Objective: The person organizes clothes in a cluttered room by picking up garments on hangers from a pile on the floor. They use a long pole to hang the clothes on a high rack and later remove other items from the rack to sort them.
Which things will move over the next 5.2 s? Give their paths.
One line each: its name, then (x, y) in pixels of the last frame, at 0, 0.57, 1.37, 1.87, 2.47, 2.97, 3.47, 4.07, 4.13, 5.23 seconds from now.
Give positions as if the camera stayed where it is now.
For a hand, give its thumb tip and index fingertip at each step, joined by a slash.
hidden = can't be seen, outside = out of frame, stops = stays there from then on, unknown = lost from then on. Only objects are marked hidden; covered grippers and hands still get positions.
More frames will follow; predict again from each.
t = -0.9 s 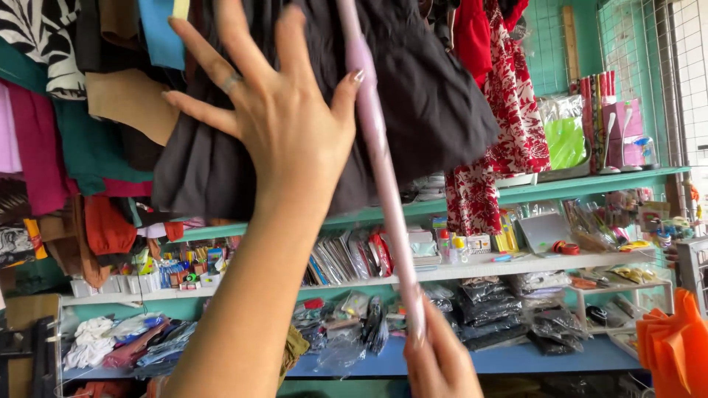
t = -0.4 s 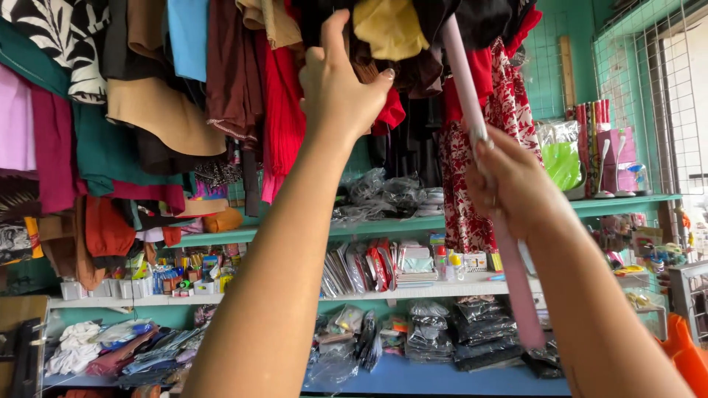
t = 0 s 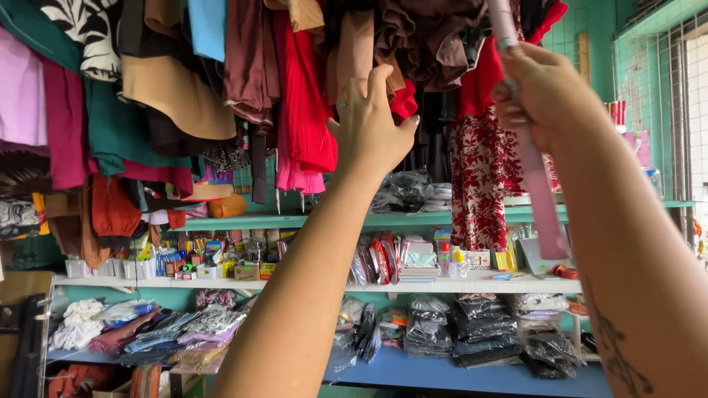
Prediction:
long pink pole: (512, 66) (501, 69) (453, 121) (404, 113) (441, 84) (482, 88) (480, 135) (474, 182) (472, 180) (422, 207)
left hand: (413, 119)/(384, 67) (372, 165)/(350, 126) (347, 220)/(330, 187) (307, 236)/(290, 205) (293, 261)/(275, 232) (291, 273)/(272, 248) (298, 307)/(285, 289) (470, 364)/(448, 318) (492, 383)/(471, 329) outside
right hand: (513, 52)/(503, 57) (497, 55)/(488, 63) (455, 128)/(448, 134) (402, 120)/(396, 125) (437, 77)/(427, 82) (471, 54)/(450, 60) (485, 167)/(468, 171) (478, 358)/(469, 339) (481, 346)/(477, 328) (427, 280)/(420, 282)

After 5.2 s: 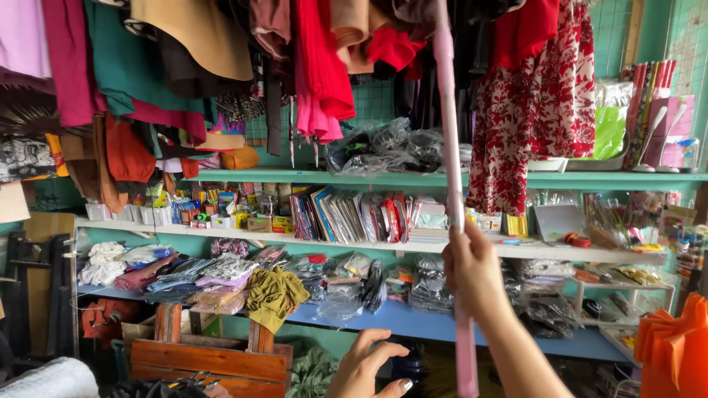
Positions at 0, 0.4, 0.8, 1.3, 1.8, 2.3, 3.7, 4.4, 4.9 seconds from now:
long pink pole: (451, 155) (455, 162) (453, 176) (471, 152) (444, 38) (448, 11) (437, 12) (426, 17) (430, 28)
left hand: (406, 383)/(401, 354) (414, 367)/(405, 331) (458, 331)/(440, 294) (500, 306)/(472, 272) (437, 330)/(411, 290) (397, 340)/(377, 309) (393, 362)/(380, 337) (385, 369)/(373, 346) (383, 372)/(372, 349)
right hand: (450, 232)/(442, 234) (448, 293)/(441, 273) unknown

